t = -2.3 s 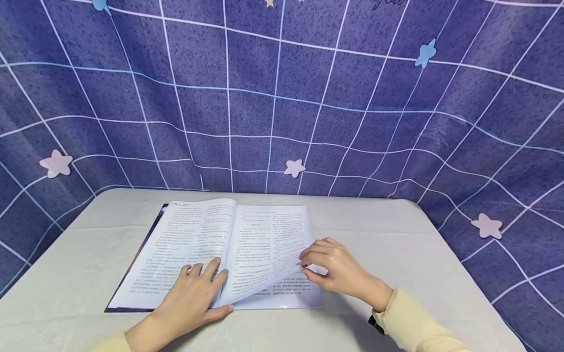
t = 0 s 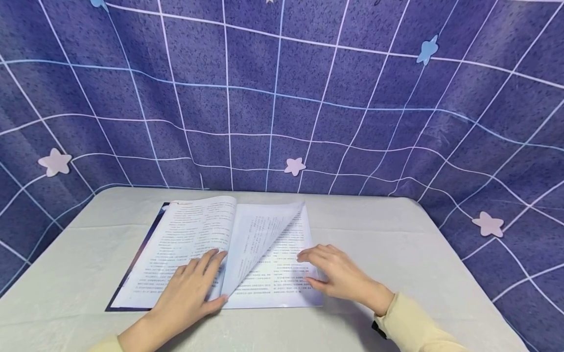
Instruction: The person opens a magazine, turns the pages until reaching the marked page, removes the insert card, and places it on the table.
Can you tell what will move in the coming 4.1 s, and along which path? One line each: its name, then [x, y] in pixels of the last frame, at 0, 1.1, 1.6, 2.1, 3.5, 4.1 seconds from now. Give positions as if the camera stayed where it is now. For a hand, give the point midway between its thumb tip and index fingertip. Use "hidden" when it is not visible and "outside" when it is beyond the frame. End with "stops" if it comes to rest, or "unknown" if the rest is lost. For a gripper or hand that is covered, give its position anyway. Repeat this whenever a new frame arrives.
right hand: [296, 271] [295, 280] [296, 286] [297, 292] stops

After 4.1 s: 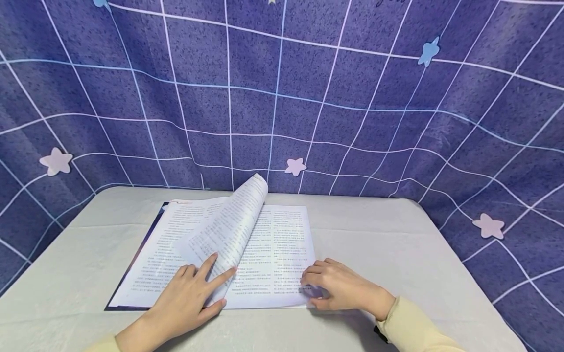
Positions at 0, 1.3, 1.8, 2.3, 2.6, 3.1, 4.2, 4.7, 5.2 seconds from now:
right hand: [300, 295] [305, 288] [304, 284] [304, 280] [303, 277] [302, 273] [298, 266] [299, 265] [298, 253]

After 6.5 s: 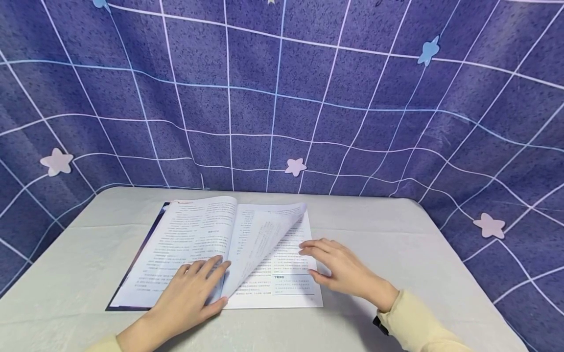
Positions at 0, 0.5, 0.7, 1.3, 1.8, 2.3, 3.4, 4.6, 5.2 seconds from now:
right hand: [298, 263] [298, 274] [298, 277] [298, 285] [299, 288] [300, 290] [300, 295] [301, 296] [304, 292]

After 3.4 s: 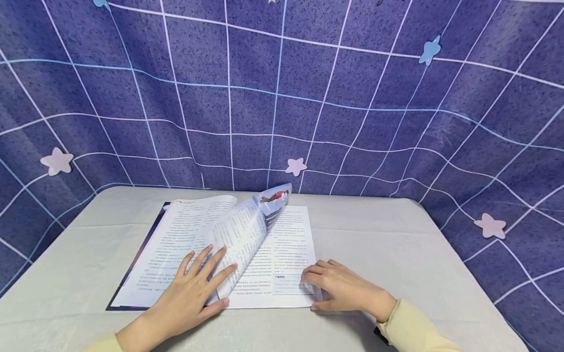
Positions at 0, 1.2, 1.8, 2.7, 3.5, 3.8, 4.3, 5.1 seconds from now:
right hand: [301, 296] [301, 296] [305, 292] [305, 288] [303, 282] [303, 280] [302, 275] [299, 268]

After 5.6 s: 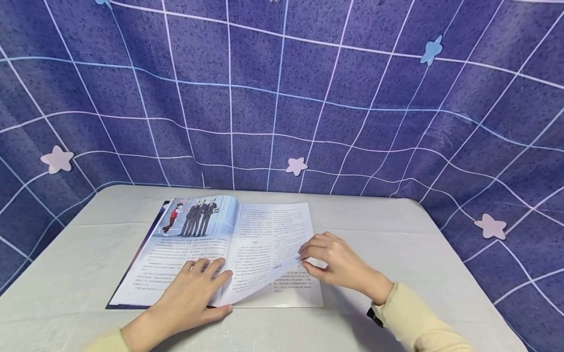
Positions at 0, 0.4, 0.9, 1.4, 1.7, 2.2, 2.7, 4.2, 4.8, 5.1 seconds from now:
left hand: [225, 291] [226, 290] [228, 290] [227, 289] [226, 287] [226, 285] [226, 282] [219, 270] [226, 276] [227, 279]
right hand: [295, 263] [293, 260] [294, 260] [294, 260] [295, 260] [296, 250] [297, 246] [295, 255] stops

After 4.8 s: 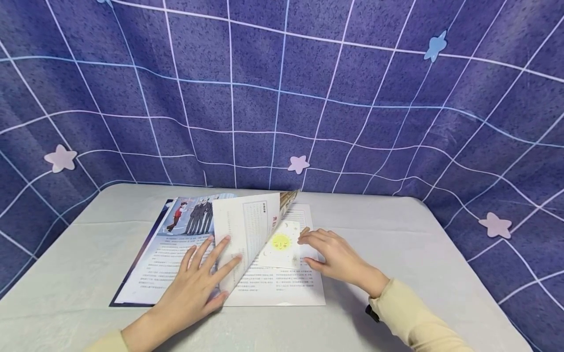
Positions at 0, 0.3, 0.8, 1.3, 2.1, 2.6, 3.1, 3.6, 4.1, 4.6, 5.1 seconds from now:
right hand: [295, 252] [296, 250] [297, 244] [297, 238] [294, 226] [293, 226] [290, 230] stops

